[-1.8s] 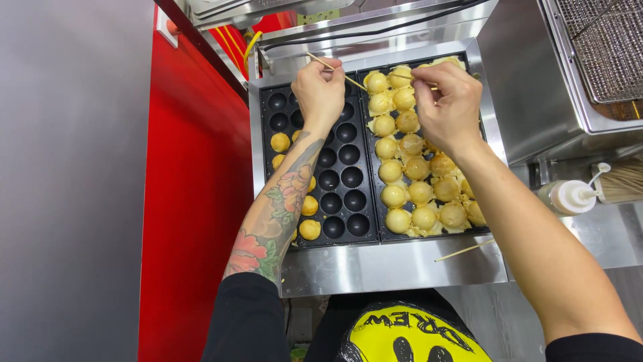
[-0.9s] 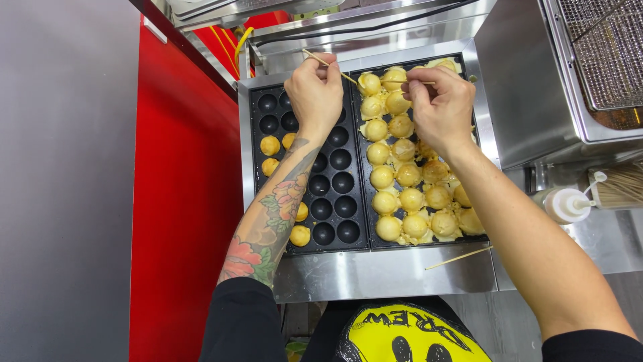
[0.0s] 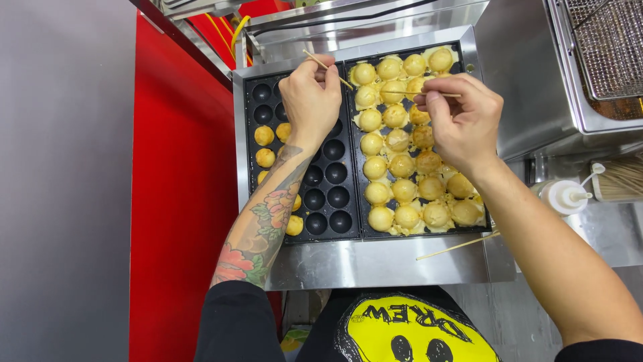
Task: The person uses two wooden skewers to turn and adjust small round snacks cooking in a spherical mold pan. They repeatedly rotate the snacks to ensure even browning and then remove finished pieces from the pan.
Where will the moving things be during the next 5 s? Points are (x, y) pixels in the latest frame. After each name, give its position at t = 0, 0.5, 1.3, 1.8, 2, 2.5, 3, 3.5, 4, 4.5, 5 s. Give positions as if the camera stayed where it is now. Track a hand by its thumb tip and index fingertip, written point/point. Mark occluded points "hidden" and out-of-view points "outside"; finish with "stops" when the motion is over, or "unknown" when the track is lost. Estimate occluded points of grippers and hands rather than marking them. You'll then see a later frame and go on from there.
wooden skewer: (329, 69) (345, 91) (329, 126) (332, 130) (329, 129) (333, 152) (365, 151) (372, 159) (366, 153) (396, 128) (413, 83)
wooden skewer: (422, 94) (419, 107) (402, 142) (413, 134) (414, 134) (407, 171) (445, 163) (445, 161) (493, 147) (483, 102) (500, 101)
left hand: (333, 64)/(332, 61) (350, 87)/(349, 84) (332, 121)/(331, 119) (336, 126)/(335, 123) (333, 125)/(330, 121) (340, 149)/(339, 145) (373, 148)/(372, 144) (374, 153)/(373, 149) (370, 151)/(369, 147) (405, 126)/(405, 122) (419, 81)/(417, 78)
right hand: (434, 87)/(425, 87) (425, 104)/(418, 105) (412, 136)/(407, 136) (422, 129)/(417, 132) (430, 125)/(423, 127) (414, 172)/(411, 173) (462, 155)/(454, 159) (456, 153)/(447, 155) (490, 142)/(479, 143) (485, 98)/(479, 99) (518, 96)/(509, 97)

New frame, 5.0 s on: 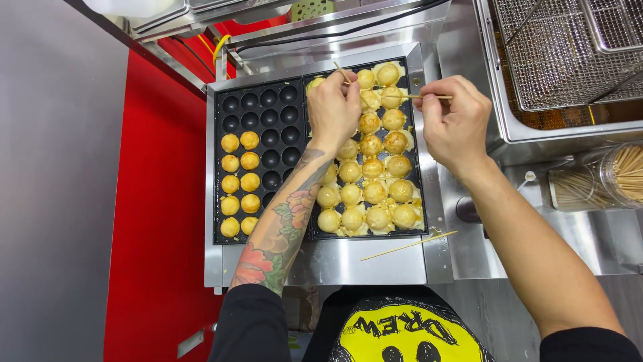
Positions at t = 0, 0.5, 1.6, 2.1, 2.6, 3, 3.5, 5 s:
wooden skewer: (351, 83) (343, 89) (298, 123) (281, 148) (260, 101) (285, 84) (283, 86) (281, 100)
wooden skewer: (418, 97) (415, 105) (416, 67) (386, 83) (349, 85) (349, 88) (361, 79) (354, 90)
left hand: (356, 81)/(355, 79) (349, 88)/(348, 86) (310, 120)/(309, 117) (288, 144)/(286, 140) (262, 97)/(260, 94) (288, 80)/(288, 77) (284, 82)/(283, 79) (283, 96)/(283, 92)
right hand: (432, 91)/(425, 93) (426, 97)/(419, 99) (431, 57)/(424, 63) (393, 78)/(391, 81) (359, 80)/(352, 82) (351, 85)/(345, 86) (370, 71)/(363, 74) (358, 85)/(353, 89)

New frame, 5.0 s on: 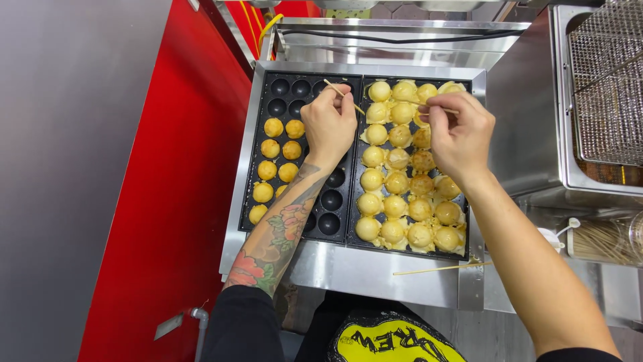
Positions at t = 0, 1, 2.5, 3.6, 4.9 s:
wooden skewer: (345, 97) (349, 92) (354, 96) (352, 94) (380, 76)
wooden skewer: (429, 106) (430, 110) (430, 98) (439, 126) (460, 94)
left hand: (349, 93)/(348, 89) (354, 89)/(353, 87) (358, 92)/(358, 90) (356, 89)/(355, 87) (384, 72)/(384, 70)
right hand: (435, 102)/(428, 105) (447, 100)/(434, 103) (435, 89)/(429, 93) (443, 112)/(433, 113) (479, 85)/(466, 89)

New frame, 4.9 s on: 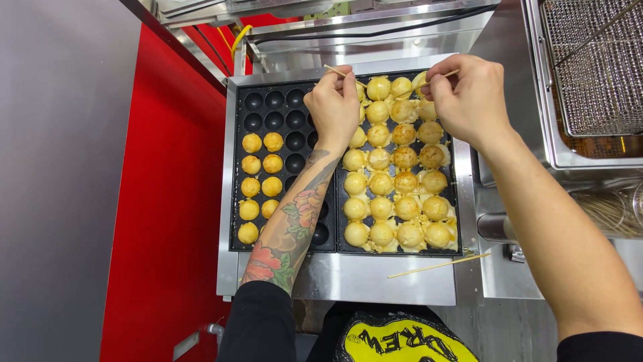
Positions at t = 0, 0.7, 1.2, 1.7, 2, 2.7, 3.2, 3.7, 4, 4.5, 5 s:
wooden skewer: (347, 76) (360, 77) (345, 87) (345, 95) (352, 95) (351, 93) (360, 96) (351, 101) (359, 100) (357, 105) (379, 95)
wooden skewer: (426, 83) (418, 84) (403, 92) (418, 106) (419, 95) (421, 111) (409, 125) (418, 124) (419, 111) (422, 103) (436, 138)
left hand: (350, 72)/(350, 69) (363, 73)/(363, 70) (349, 83)/(350, 81) (350, 93)/(350, 90) (357, 94)/(358, 90) (357, 90)/(359, 87) (366, 94)/(366, 91) (355, 96)/(356, 92) (363, 95)/(364, 92) (362, 103)/(361, 99) (385, 93)/(385, 90)
right hand: (442, 73)/(431, 78) (427, 76)/(420, 81) (401, 92)/(395, 92) (429, 103)/(423, 107) (420, 85)/(413, 89) (430, 107)/(424, 110) (413, 125)/(409, 125) (425, 116)/(421, 118) (427, 107)/(420, 107) (434, 96)/(425, 98) (443, 138)/(441, 132)

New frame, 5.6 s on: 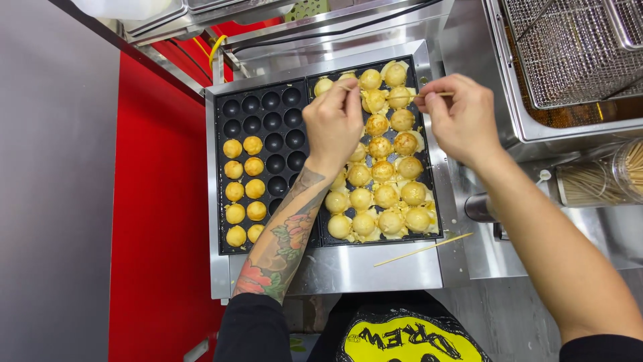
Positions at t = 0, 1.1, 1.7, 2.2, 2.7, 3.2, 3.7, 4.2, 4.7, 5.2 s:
wooden skewer: (354, 92) (361, 93) (352, 81) (348, 87) (333, 72) (334, 58) (331, 59) (337, 61) (358, 61) (369, 47)
wooden skewer: (421, 96) (424, 96) (418, 101) (412, 104) (406, 81) (420, 71) (417, 72) (407, 77) (433, 58) (431, 70)
left hand: (354, 86)/(355, 81) (364, 86)/(364, 84) (356, 77)/(356, 74) (354, 86)/(355, 82) (338, 68)/(338, 67) (337, 52)/(338, 51) (336, 54)/(336, 52) (341, 56)/(341, 54) (364, 58)/(364, 58) (375, 42)/(375, 40)
right hand: (433, 91)/(423, 93) (438, 86)/(431, 88) (427, 97)/(421, 102) (427, 96)/(421, 101) (409, 79)/(403, 79) (430, 64)/(421, 68) (429, 62)/(420, 68) (424, 68)/(414, 71) (453, 53)/(444, 54) (443, 61)/(437, 63)

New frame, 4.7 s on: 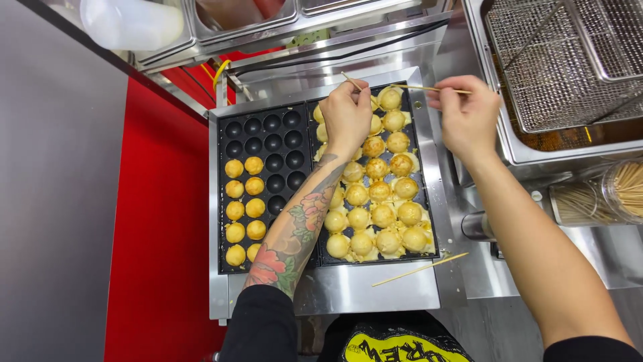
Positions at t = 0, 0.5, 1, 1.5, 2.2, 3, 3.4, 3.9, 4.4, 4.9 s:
wooden skewer: (361, 89) (371, 77) (363, 81) (376, 83) (382, 80) (374, 83) (365, 100) (386, 100) (386, 105) (346, 112)
wooden skewer: (432, 88) (431, 99) (434, 89) (437, 95) (423, 108) (429, 103) (438, 125) (438, 135) (433, 126) (445, 130)
left hand: (366, 88)/(366, 87) (377, 73)/(377, 71) (366, 77)/(365, 75) (380, 78)/(381, 77) (385, 76)/(386, 75) (376, 78)/(376, 77) (370, 95)/(369, 95) (391, 96)/(390, 96) (391, 102)/(392, 101) (350, 107)/(349, 104)
right hand: (451, 85)/(442, 85) (442, 91)/(437, 93) (448, 82)/(442, 85) (450, 87)/(445, 89) (430, 105)/(426, 108) (437, 105)/(433, 105) (454, 131)/(447, 129) (448, 133)/(443, 132) (441, 123)/(437, 123) (455, 127)/(450, 130)

